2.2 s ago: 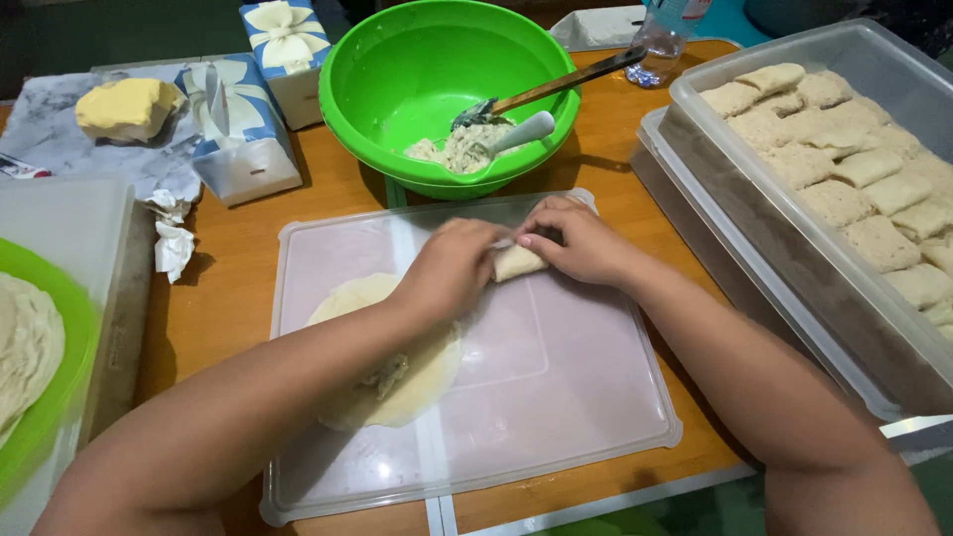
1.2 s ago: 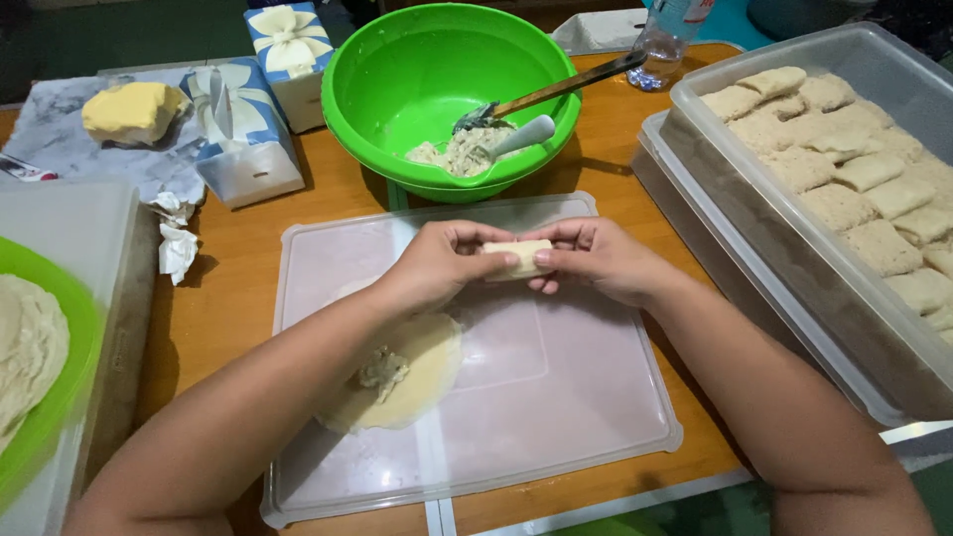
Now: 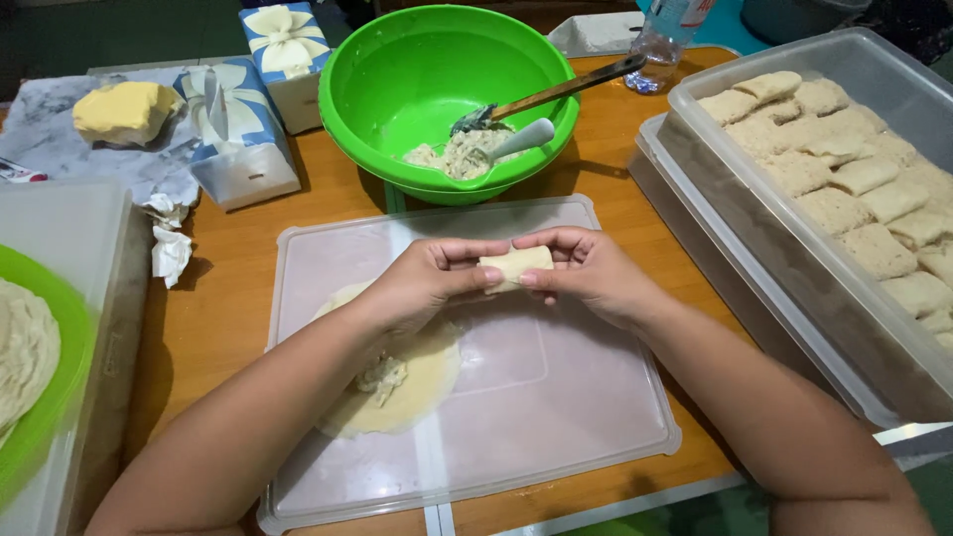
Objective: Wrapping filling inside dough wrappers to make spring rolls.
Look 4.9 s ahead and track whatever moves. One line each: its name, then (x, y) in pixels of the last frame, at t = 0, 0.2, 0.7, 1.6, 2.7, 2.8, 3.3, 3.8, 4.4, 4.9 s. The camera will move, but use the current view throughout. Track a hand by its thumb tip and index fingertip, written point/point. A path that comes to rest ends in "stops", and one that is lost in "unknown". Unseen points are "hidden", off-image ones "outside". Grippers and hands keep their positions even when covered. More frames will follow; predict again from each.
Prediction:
pale rolled spring roll: (515, 268) (515, 266) (516, 267) (505, 280) hidden outside (926, 66) (872, 86) (872, 83) (855, 97)
left hand: (493, 270)/(509, 250) (491, 267)/(504, 232) (488, 260)/(506, 246) (479, 241)/(527, 281) (513, 283)/(520, 234) (512, 278)/(520, 236) (510, 270)/(516, 236) (504, 266)/(511, 243) (502, 265)/(512, 243) (488, 266)/(499, 242)
right hand: (530, 276)/(516, 249) (541, 264)/(520, 242) (543, 268)/(521, 243) (542, 294)/(521, 260) outside outside (835, 66)/(868, 47) (799, 82)/(812, 92) (797, 83)/(817, 98) (842, 94)/(800, 94)

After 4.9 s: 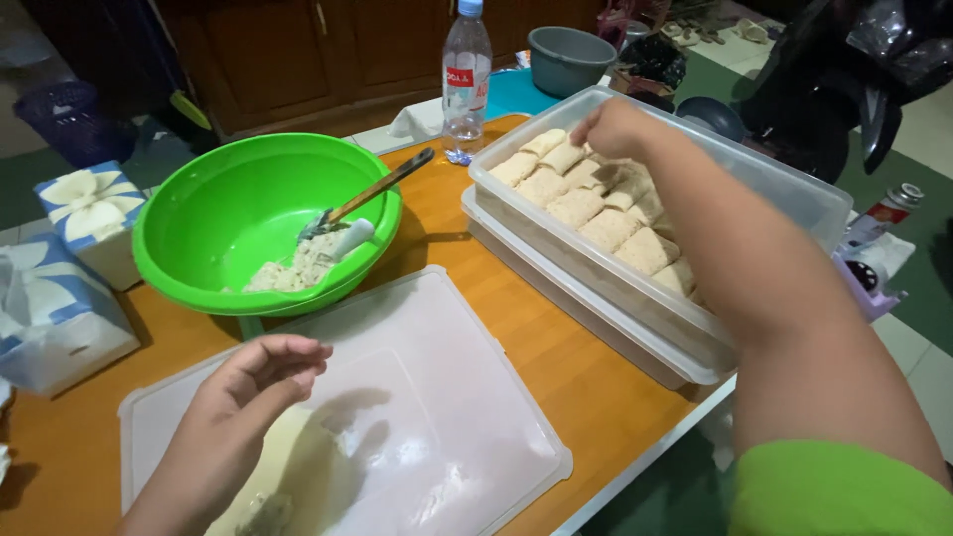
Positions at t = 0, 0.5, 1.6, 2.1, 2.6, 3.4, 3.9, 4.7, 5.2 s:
dough wrapper with filling: (292, 473) (292, 473) (305, 458) (302, 456) (294, 436) (280, 436) (290, 427) (295, 433) (294, 434)
left hand: (301, 381)/(313, 351) (196, 391)/(201, 356) outside outside outside outside/(208, 513) outside/(192, 510) outside/(185, 513) outside/(161, 518)
right hand: (600, 137)/(573, 141) (404, 335)/(396, 291) outside outside (254, 526)/(248, 507) (229, 491)/(222, 467) outside/(228, 496) outside/(244, 485) outside/(249, 477)

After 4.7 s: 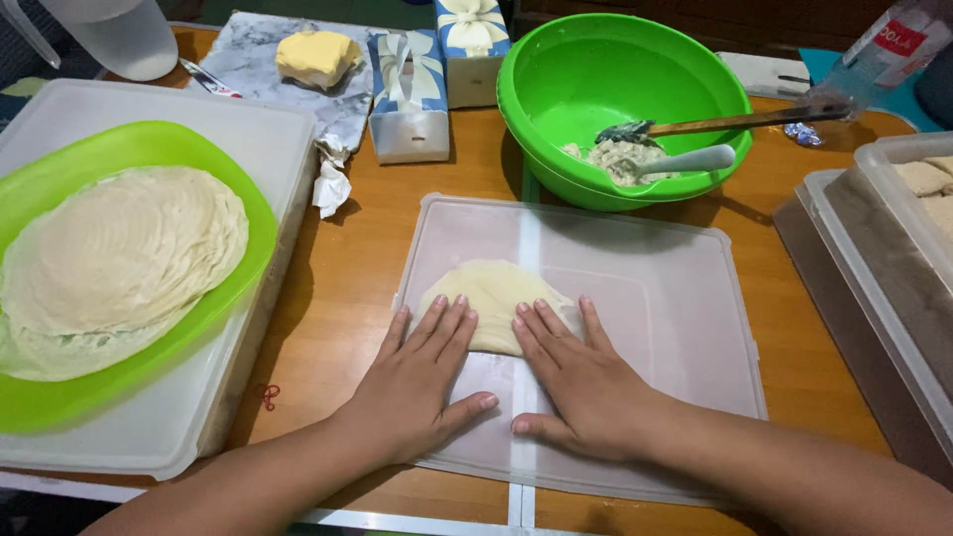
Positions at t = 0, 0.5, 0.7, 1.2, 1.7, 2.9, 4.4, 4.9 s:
left hand: (491, 402)/(467, 313) (488, 397)/(452, 306) (487, 390)/(452, 303) (482, 375)/(443, 291) (468, 341)/(439, 268) (456, 329)/(432, 271) (461, 353)/(452, 275) (477, 377)/(473, 305)
right hand: (513, 426)/(520, 321) (526, 420)/(534, 317) (534, 415)/(542, 315) (549, 391)/(559, 294) (541, 323)/(538, 262) (540, 280)/(531, 265) (500, 366)/(511, 268) (497, 431)/(520, 312)

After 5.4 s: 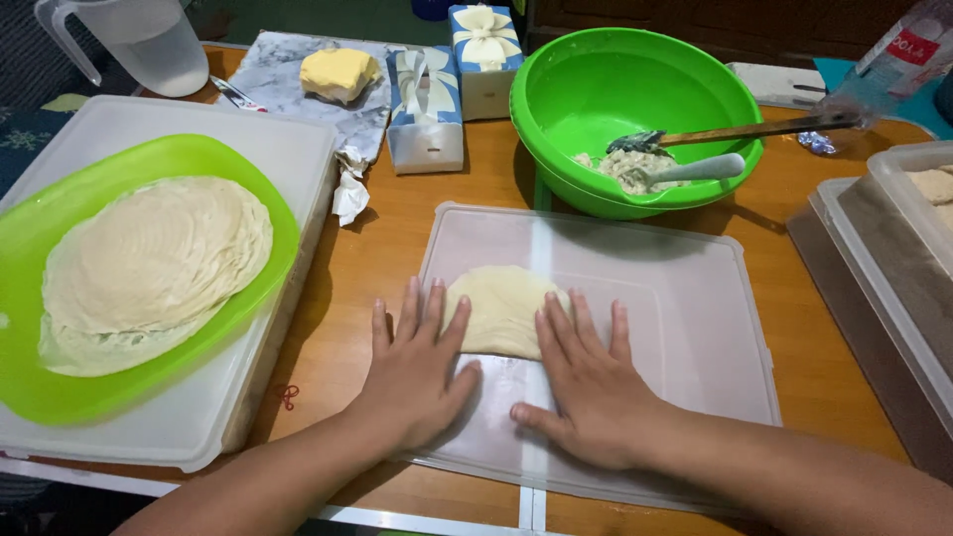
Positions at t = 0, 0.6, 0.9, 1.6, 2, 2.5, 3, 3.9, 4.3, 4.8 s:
dough wrapper with filling: (502, 311) (503, 315) (504, 311) (513, 312) (525, 308) (526, 310) (519, 312) (518, 306) (530, 341) (536, 349)
translucent plastic lid work surface: (584, 344) (584, 344) (584, 344) (584, 344) (584, 344) (584, 344) (584, 344) (577, 344) (591, 366) (592, 374)
left hand: (477, 369)/(461, 297) (441, 295)/(433, 271) (439, 285)/(438, 270) (458, 282)/(461, 260) (493, 281)/(492, 267) (501, 272)/(501, 262) (472, 327)/(482, 297) (479, 331)/(488, 276) (487, 336)/(471, 274) (501, 353)/(510, 346)
right hand: (512, 413)/(542, 308) (441, 373)/(442, 351) (436, 378)/(435, 368) (473, 375)/(465, 336) (495, 376)/(490, 334) (496, 382)/(494, 339) (505, 398)/(491, 340) (500, 408)/(514, 324) (584, 370)/(599, 330) (578, 390)/(584, 353)

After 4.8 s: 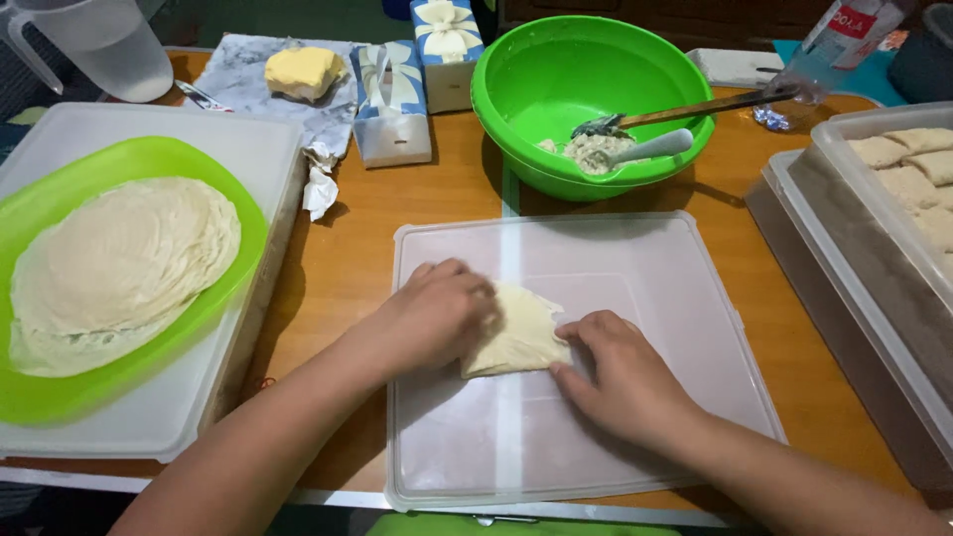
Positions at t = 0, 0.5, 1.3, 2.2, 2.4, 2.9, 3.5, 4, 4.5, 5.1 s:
dough wrapper with filling: (515, 331) (509, 335) (496, 336) (485, 337) (486, 337) (487, 334) (486, 329) (488, 326) (487, 321) (485, 318)
left hand: (481, 336)/(490, 329) (533, 313)/(554, 303) (511, 310)/(520, 305) (482, 333)/(482, 329) (476, 338)/(485, 324) (466, 324)/(471, 307) (473, 394)/(475, 356) (473, 383)/(474, 353) (472, 358)/(478, 341) (467, 322)/(475, 310)
right hand: (557, 367)/(563, 331) (552, 350)/(555, 314) (530, 355)/(538, 327) (510, 392)/(502, 375) (512, 394)/(499, 371) (527, 394)/(499, 370) (515, 390)/(496, 365) (515, 384)/(495, 355) (505, 361)/(496, 343) (500, 324)/(491, 315)

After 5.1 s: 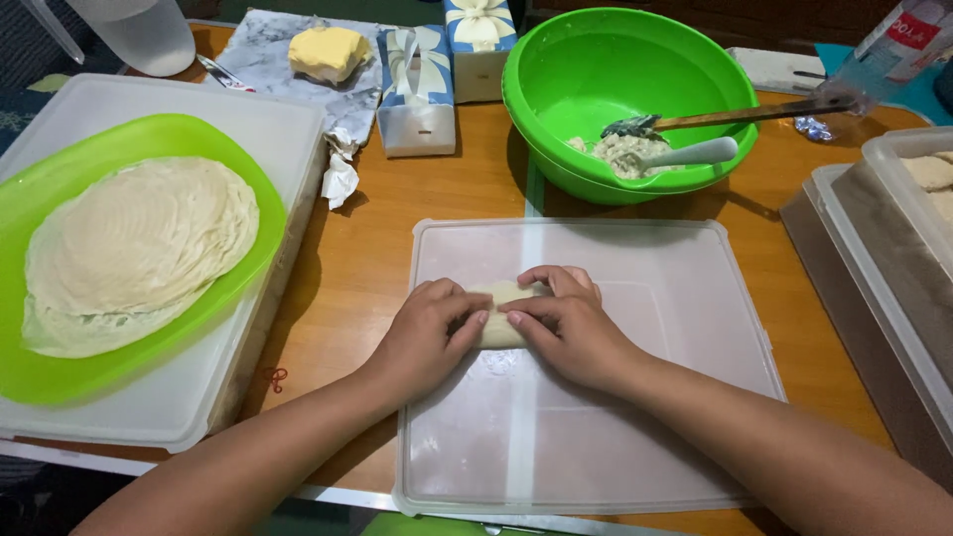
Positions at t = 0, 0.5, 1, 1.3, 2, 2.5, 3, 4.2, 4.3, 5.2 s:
dough wrapper with filling: (502, 317) (504, 317) (504, 315) (502, 310) (497, 290) (499, 286) (514, 259) (628, 208) stops
left hand: (483, 320)/(491, 308) (474, 310)/(476, 288) (482, 364)/(496, 330) (478, 343)/(490, 313) (469, 281)/(470, 273) (486, 315)/(484, 270) (499, 254)/(498, 228) (608, 211)/(615, 187) (604, 213)/(613, 188) (599, 215)/(610, 187)
right hand: (516, 324)/(507, 314) (531, 304)/(535, 277) (530, 356)/(518, 320) (531, 337)/(515, 304) (525, 282)/(514, 271) (515, 303)/(509, 276) (540, 245)/(527, 252) (643, 209)/(628, 183) stops

